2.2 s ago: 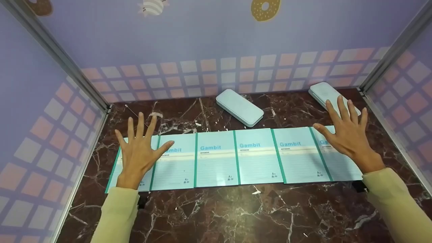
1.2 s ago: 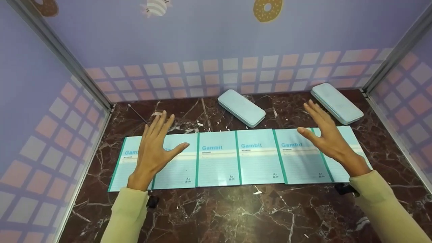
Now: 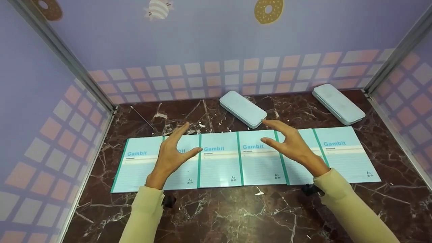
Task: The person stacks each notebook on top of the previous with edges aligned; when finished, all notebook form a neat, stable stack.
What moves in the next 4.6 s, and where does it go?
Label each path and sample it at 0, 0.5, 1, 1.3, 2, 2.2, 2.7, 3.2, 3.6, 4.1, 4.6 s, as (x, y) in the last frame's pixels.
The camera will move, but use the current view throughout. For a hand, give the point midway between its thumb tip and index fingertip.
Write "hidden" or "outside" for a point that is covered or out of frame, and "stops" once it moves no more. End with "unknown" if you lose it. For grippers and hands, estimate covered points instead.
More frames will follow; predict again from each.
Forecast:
left hand: (192, 134) (196, 139) (202, 149) (203, 152) (204, 161) stops
right hand: (260, 128) (246, 136) (236, 146) (232, 152) (231, 157) (231, 159) (232, 162) (232, 162) (232, 162) (232, 163) (232, 166)

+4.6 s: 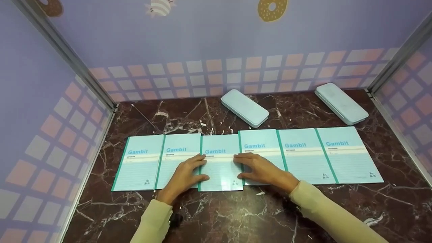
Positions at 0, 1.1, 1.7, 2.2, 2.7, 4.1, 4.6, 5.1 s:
left hand: (206, 166) (206, 169) (205, 172) (200, 179) (199, 186) (197, 180) (197, 173) (196, 170)
right hand: (234, 165) (234, 169) (235, 170) (239, 179) (241, 185) (239, 183) (239, 176) (237, 172)

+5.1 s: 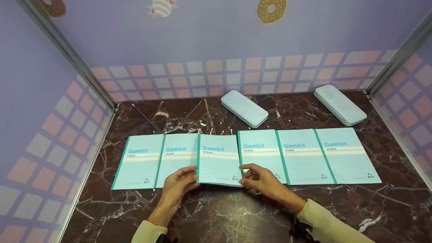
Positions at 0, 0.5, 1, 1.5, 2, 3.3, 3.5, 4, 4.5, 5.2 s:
light blue Gambit notebook: (219, 159) (221, 157) (223, 152) (231, 147) (244, 145) (259, 153) stops
left hand: (195, 169) (198, 169) (201, 167) (210, 163) (221, 159) (240, 166) stops
right hand: (236, 172) (240, 167) (243, 161) (252, 157) (264, 156) (278, 163) stops

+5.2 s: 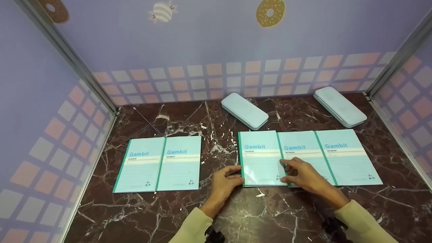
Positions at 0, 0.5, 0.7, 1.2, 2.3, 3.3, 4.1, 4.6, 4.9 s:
light blue Gambit notebook: (261, 158) (261, 158) (260, 158) (257, 159) (254, 160) (244, 158) stops
left hand: (241, 171) (241, 171) (241, 172) (238, 172) (235, 177) (225, 176) (226, 178) (224, 175) (213, 169)
right hand: (278, 167) (277, 168) (277, 168) (273, 170) (267, 175) (259, 172) (260, 173) (260, 171) (256, 161)

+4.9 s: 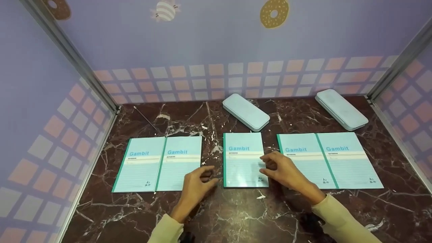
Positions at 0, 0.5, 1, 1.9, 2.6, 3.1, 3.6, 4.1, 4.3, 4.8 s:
left hand: (214, 170) (191, 160) (174, 157) (164, 163) (168, 166) (165, 166) (164, 162) stops
right hand: (257, 163) (234, 160) (217, 158) (200, 165) (198, 168) (199, 170) (200, 172) (202, 170) stops

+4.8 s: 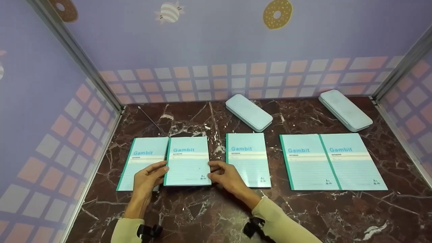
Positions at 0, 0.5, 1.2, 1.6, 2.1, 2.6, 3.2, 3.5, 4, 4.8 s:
light blue Gambit notebook: (188, 161) (192, 157) (205, 151) (217, 149) (229, 150) (238, 151) (245, 155) (247, 157) stops
left hand: (165, 162) (169, 162) (183, 160) (195, 157) (206, 156) (215, 158) (223, 161) (226, 163) stops
right hand: (205, 166) (210, 163) (224, 157) (236, 157) (247, 159) (255, 160) (262, 163) (263, 165) stops

